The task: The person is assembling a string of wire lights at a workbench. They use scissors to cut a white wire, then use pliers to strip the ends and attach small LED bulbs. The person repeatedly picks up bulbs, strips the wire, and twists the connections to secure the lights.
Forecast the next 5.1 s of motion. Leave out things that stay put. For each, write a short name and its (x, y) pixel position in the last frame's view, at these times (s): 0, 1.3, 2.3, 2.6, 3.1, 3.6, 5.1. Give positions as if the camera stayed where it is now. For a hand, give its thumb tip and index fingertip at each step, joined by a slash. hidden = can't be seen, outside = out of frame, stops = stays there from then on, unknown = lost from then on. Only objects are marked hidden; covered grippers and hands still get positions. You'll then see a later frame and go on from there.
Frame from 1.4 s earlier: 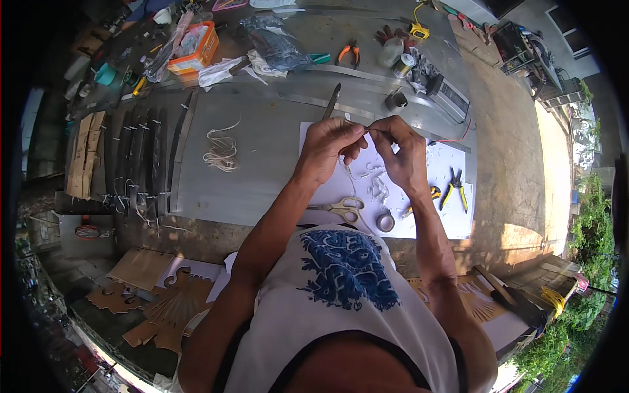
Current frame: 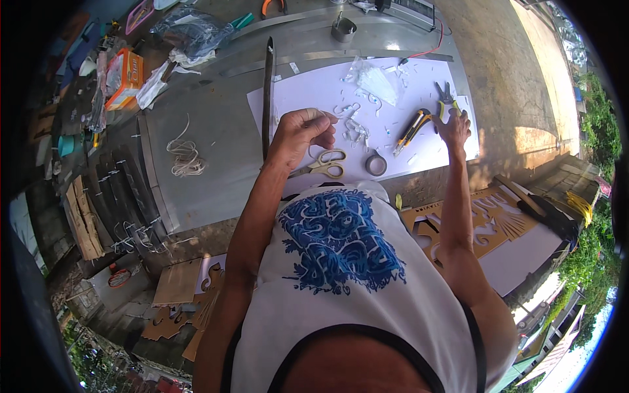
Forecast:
yellow and black wire stripper pliers: (447, 102) (355, 112) (349, 115) (349, 115) (352, 117) (362, 75) (336, 125)
short white wire piece: (332, 120) (326, 93) (323, 93) (322, 93) (321, 93) (316, 113) (288, 150)
left hand: (328, 119)/(334, 121) (331, 92)/(330, 88) unknown
right hand: (434, 116)/(452, 109) (378, 129)/(353, 136) (361, 133)/(356, 139) (360, 132)/(356, 140) (357, 139)/(362, 133) (354, 108)/(353, 107) (347, 148)/(342, 152)

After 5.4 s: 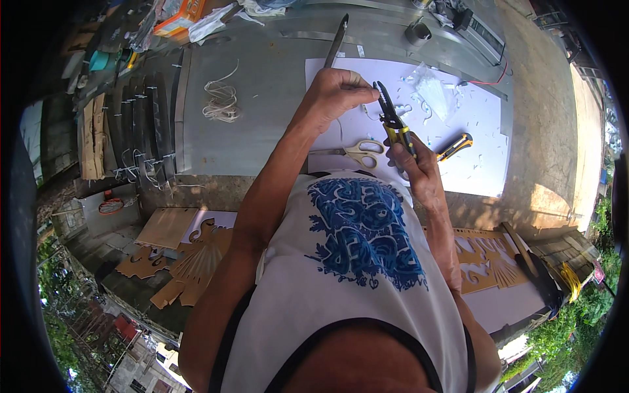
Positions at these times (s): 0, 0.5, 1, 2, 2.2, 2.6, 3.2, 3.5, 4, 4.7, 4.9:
yellow and black wire stripper pliers: (393, 119) (394, 119) (392, 121) (390, 124) (392, 121) (383, 107) (367, 98) (334, 115) (424, 110) (428, 118) (428, 118)
short white wire piece: (340, 125) (339, 127) (335, 134) (343, 131) (343, 128) (348, 119) (323, 109) (309, 95) (299, 103) (317, 96) (318, 96)
left hand: (377, 96)/(373, 95) (376, 98)/(374, 94) (373, 104)/(371, 101) (368, 100)/(369, 98) (372, 96)/(375, 95) (369, 86)/(375, 88) (285, 58)/(301, 55) (257, 50)/(274, 45) (250, 62)/(265, 61) (263, 54)/(277, 54) (271, 54)/(284, 53)
right hand: (396, 144)/(391, 149) (396, 143)/(402, 148) (394, 145)/(400, 148) (391, 146)/(396, 144) (392, 144)/(395, 145) (389, 134)/(377, 141) (368, 117)/(362, 125) (346, 131)/(339, 145) (416, 124)/(429, 124) (355, 139)/(332, 130) (357, 141)/(338, 134)

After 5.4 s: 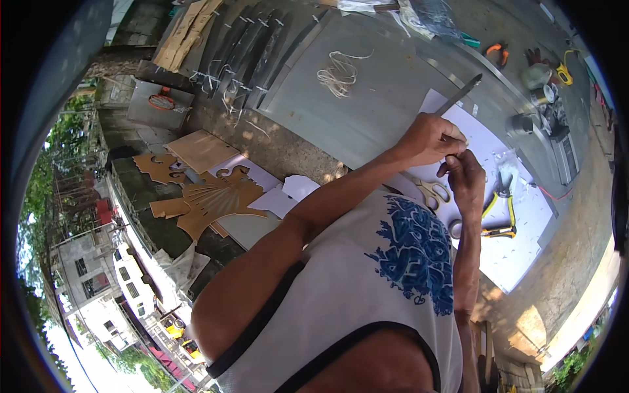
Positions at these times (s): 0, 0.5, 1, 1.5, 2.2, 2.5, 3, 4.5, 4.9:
yellow and black wire stripper pliers: (503, 193) (503, 193) (503, 193) (503, 193) (503, 193) (503, 193) (503, 193) (509, 194) (518, 184)
short white wire piece: (459, 153) (456, 153) (461, 153) (455, 158) (469, 151) (468, 159) (454, 147) (457, 159) (468, 170)
left hand: (461, 146)/(460, 136) (458, 153)/(458, 149) (464, 157)/(466, 148) (464, 159)/(462, 149) (468, 158)/(466, 152) (463, 152)/(465, 150) (450, 126)/(448, 124) (470, 154)/(466, 159) (478, 169)/(473, 171)
right hand: (451, 156)/(446, 155) (470, 155)/(467, 148) (472, 158)/(471, 153) (472, 155)/(472, 152) (476, 156)/(472, 158) (475, 157)/(472, 158) (466, 175)/(465, 171) (498, 210)/(500, 205) (488, 186)/(494, 182)

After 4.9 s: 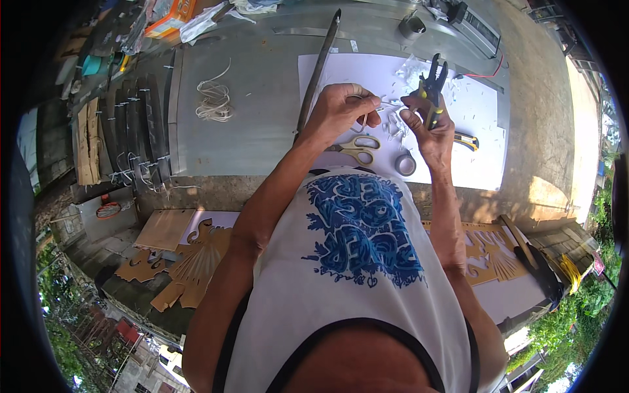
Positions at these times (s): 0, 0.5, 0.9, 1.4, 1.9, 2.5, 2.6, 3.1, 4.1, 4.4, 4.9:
yellow and black wire stripper pliers: (431, 90) (424, 86) (424, 89) (387, 113) (384, 114) (383, 115) (383, 116) (385, 120) (385, 90) (414, 88) (389, 120)
short white wire piece: (371, 110) (374, 106) (382, 106) (360, 81) (361, 86) (362, 88) (362, 89) (361, 89) (367, 125) (378, 112) (366, 97)
left hand: (379, 102)/(378, 107) (384, 109)/(384, 110) (383, 110)/(381, 108) (367, 85)/(364, 82) (369, 91)/(367, 87) (366, 93)/(365, 89) (366, 93)/(364, 89) (366, 93)/(365, 91) (382, 136)/(374, 85) (380, 122)/(379, 107) (361, 101)/(363, 102)
right hand: (402, 111)/(407, 103) (397, 106)/(403, 104) (398, 108)/(404, 111) (394, 129)/(379, 133) (389, 128)/(377, 135) (382, 130)/(388, 141) (382, 131)/(390, 141) (382, 135)/(388, 137) (373, 118)/(377, 110) (389, 111)/(389, 106) (388, 143)/(380, 142)

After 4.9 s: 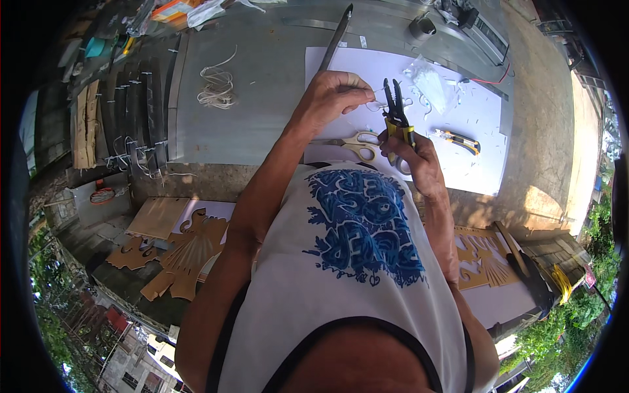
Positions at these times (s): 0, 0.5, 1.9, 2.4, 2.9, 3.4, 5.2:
yellow and black wire stripper pliers: (397, 117) (386, 120) (392, 126) (460, 104) (444, 107) stops
short white wire piece: (374, 92) (367, 91) (371, 92) (321, 107) (286, 102) (297, 116) (313, 114)
left hand: (369, 96)/(371, 97) (370, 96)/(372, 95) (376, 100)/(374, 100) (320, 70)/(333, 72) (237, 71)/(255, 71) (241, 92)/(256, 92) (314, 97)/(318, 105)
right hand: (393, 140)/(384, 139) (386, 143)/(377, 145) (388, 139)/(392, 139) (454, 108)/(451, 120) (405, 111)/(404, 99) (338, 99)/(326, 98) (327, 140)/(322, 133)

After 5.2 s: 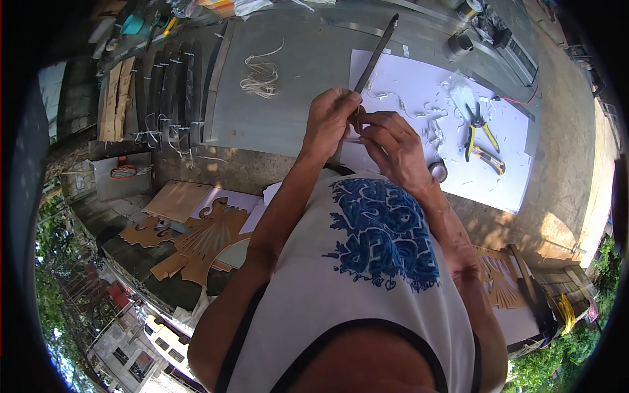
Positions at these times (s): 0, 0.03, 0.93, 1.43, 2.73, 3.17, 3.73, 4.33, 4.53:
short white wire piece: (358, 113) (357, 113) (380, 116) (366, 124) (384, 120) (374, 107) (320, 103) (322, 103) (325, 102)
left hand: (359, 98)/(361, 106) (360, 98)/(362, 106) (377, 118)/(375, 114) (376, 120)/(377, 118) (378, 124)/(381, 116) (377, 97)/(373, 93) (318, 92)/(317, 88) stops
right hand: (368, 139)/(365, 131) (372, 138)/(369, 128) (388, 119)/(390, 121) (394, 122)/(390, 110) (396, 124)/(396, 121) (378, 133)/(385, 121) (404, 85)/(397, 76) (390, 82)/(383, 74) (390, 82)/(383, 74)

